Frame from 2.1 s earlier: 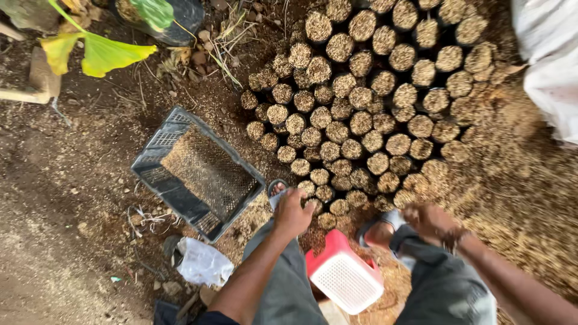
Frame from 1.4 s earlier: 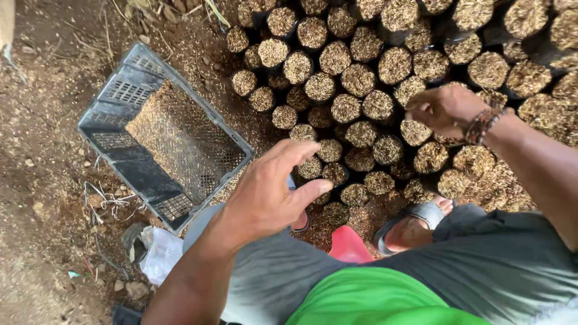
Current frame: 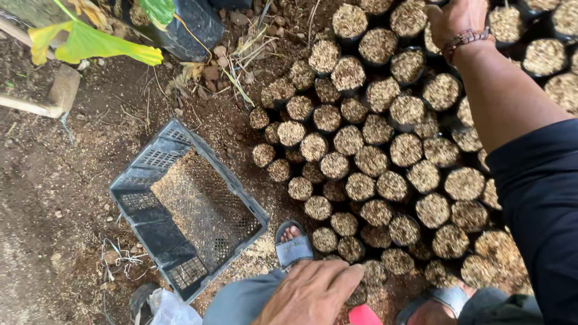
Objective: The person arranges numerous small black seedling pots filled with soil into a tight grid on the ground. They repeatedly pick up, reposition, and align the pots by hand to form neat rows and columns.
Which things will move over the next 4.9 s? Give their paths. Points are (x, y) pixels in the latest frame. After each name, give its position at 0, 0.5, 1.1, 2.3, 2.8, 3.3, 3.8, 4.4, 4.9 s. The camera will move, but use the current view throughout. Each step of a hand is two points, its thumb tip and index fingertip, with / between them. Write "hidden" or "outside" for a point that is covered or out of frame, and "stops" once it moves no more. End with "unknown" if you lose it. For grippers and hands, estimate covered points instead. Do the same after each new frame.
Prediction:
small black soil-filled seedling pot: (313, 147) (313, 147) (313, 147) (313, 147) (313, 147) (311, 152) (327, 117) outside outside
left hand: (358, 310)/(358, 270) (348, 276)/(355, 260) (346, 267)/(347, 254) (357, 285)/(350, 248) (280, 219)/(267, 187) (306, 234)/(294, 212) (332, 241)/(321, 214) (334, 246)/(321, 215) (341, 260)/(329, 227)

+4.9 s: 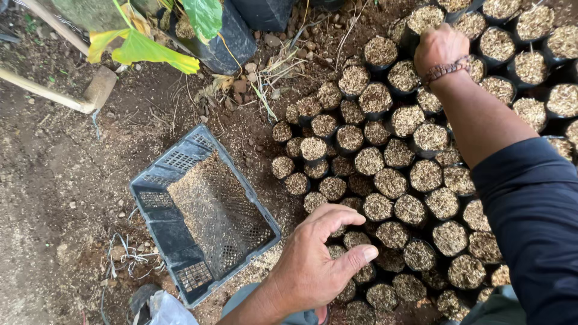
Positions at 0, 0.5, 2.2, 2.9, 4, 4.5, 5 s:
small black soil-filled seedling pot: (519, 278) (519, 278) (519, 278) (507, 323) outside (549, 41) (567, 33)
small black soil-filled seedling pot: hidden hidden (565, 318) hidden (496, 309) (510, 239) (504, 219)
left hand: (375, 251)/(361, 222) (387, 260)/(371, 226) (437, 295)/(420, 250) outside/(439, 312) (480, 316)/outside (493, 253)/(498, 270) (482, 233)/(494, 244)
right hand: (426, 38)/(433, 48) (417, 68)/(470, 28) (536, 140)/(534, 127) (513, 319)/(521, 305) outside (534, 63)/(552, 52) unknown

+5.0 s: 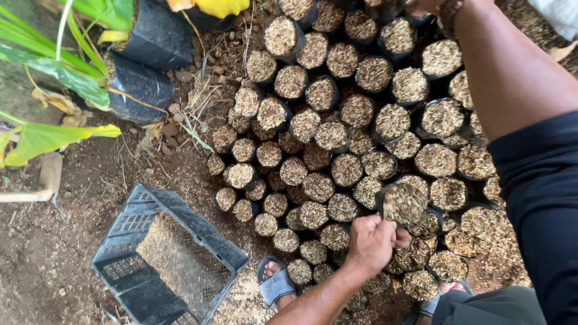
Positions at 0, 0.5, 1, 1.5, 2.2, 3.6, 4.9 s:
small black soil-filled seedling pot: (402, 204) (446, 10) (429, 14) (410, 18) (441, 3) stops
small black soil-filled seedling pot: hidden (511, 44) hidden hidden (499, 43) (510, 33) (501, 26)
left hand: (387, 224)/(397, 234) (416, 39)/(417, 53) (397, 38)/(396, 45) (382, 44)/(380, 54) (415, 22)/(421, 28) (440, 72)/(442, 83) (469, 74)/(483, 54)

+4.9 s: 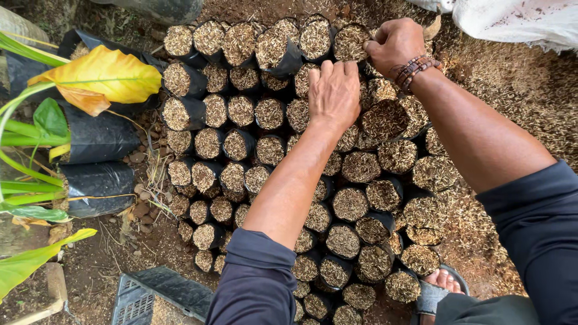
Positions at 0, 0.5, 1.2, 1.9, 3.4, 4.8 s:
small black soil-filled seedling pot: (386, 119) (386, 119) (367, 58) (315, 51) stops
left hand: (343, 93)/(346, 73) (332, 101)/(353, 56) (351, 118)/(334, 71) (318, 83)/(308, 54) (349, 222)/(326, 197) (359, 237)/(345, 213)
right hand: (370, 43)/(378, 48) (378, 73)/(392, 80) (397, 51)/(399, 60) (353, 20)/(365, 25) (451, 91)/(458, 75) (470, 179)/(476, 179)

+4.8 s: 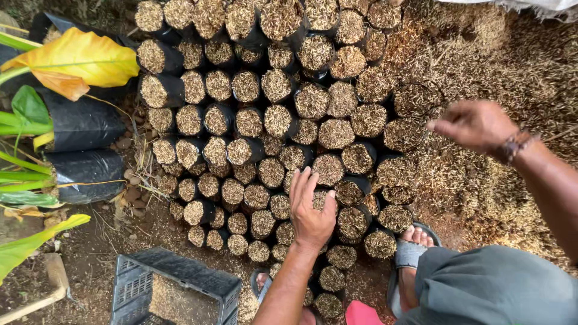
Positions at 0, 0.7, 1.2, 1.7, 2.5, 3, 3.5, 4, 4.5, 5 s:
small black soil-filled seedling pot: (404, 135) (430, 98) (399, 49) stops
small black soil-filled seedling pot: hidden hidden (408, 93) (408, 93) (434, 37) (406, 14) (400, 14) (400, 12) (402, 18) (400, 23)
left hand: (330, 193)/(316, 173) (329, 200)/(317, 182) (326, 203)/(313, 187) (331, 198)/(320, 181) (327, 200)/(316, 184) (325, 198)/(312, 182) (323, 197)/(312, 183) (314, 202)/(303, 188) (319, 204)/(307, 189) (349, 180)/(331, 154)
right hand: (430, 127)/(438, 128) (463, 86)/(456, 86) (412, 41)/(417, 47) (410, 45)/(409, 51) (467, 34)/(464, 38) (416, 4)/(426, 8) outside outside (406, 5)/outside (414, 121)/(418, 122)

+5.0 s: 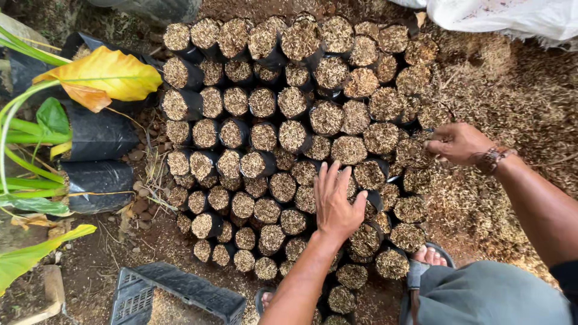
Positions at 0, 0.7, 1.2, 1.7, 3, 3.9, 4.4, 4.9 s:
small black soil-filled seedling pot: (414, 152) (390, 71) (387, 76) stops
small black soil-filled seedling pot: (418, 180) (418, 180) (418, 180) (396, 172) (389, 35) (392, 42) stops
small black soil-filled seedling pot: (387, 105) (387, 105) (387, 105) (387, 105) (387, 105) (385, 110) (390, 119) (389, 114)
left hand: (362, 195)/(345, 169) (349, 213)/(335, 193) (351, 213)/(337, 193) (354, 219)/(340, 198) (333, 216)/(320, 199) (376, 164)/(376, 168) (377, 170)/(373, 176) (381, 169)/(378, 174)
right hand: (426, 143)/(430, 145) (404, 65)/(407, 70) (406, 101)/(414, 112) (414, 159)/(410, 154) (383, 45)/(406, 24) (405, 109)/(407, 112) (404, 96)/(413, 102) (412, 92)/(411, 98)

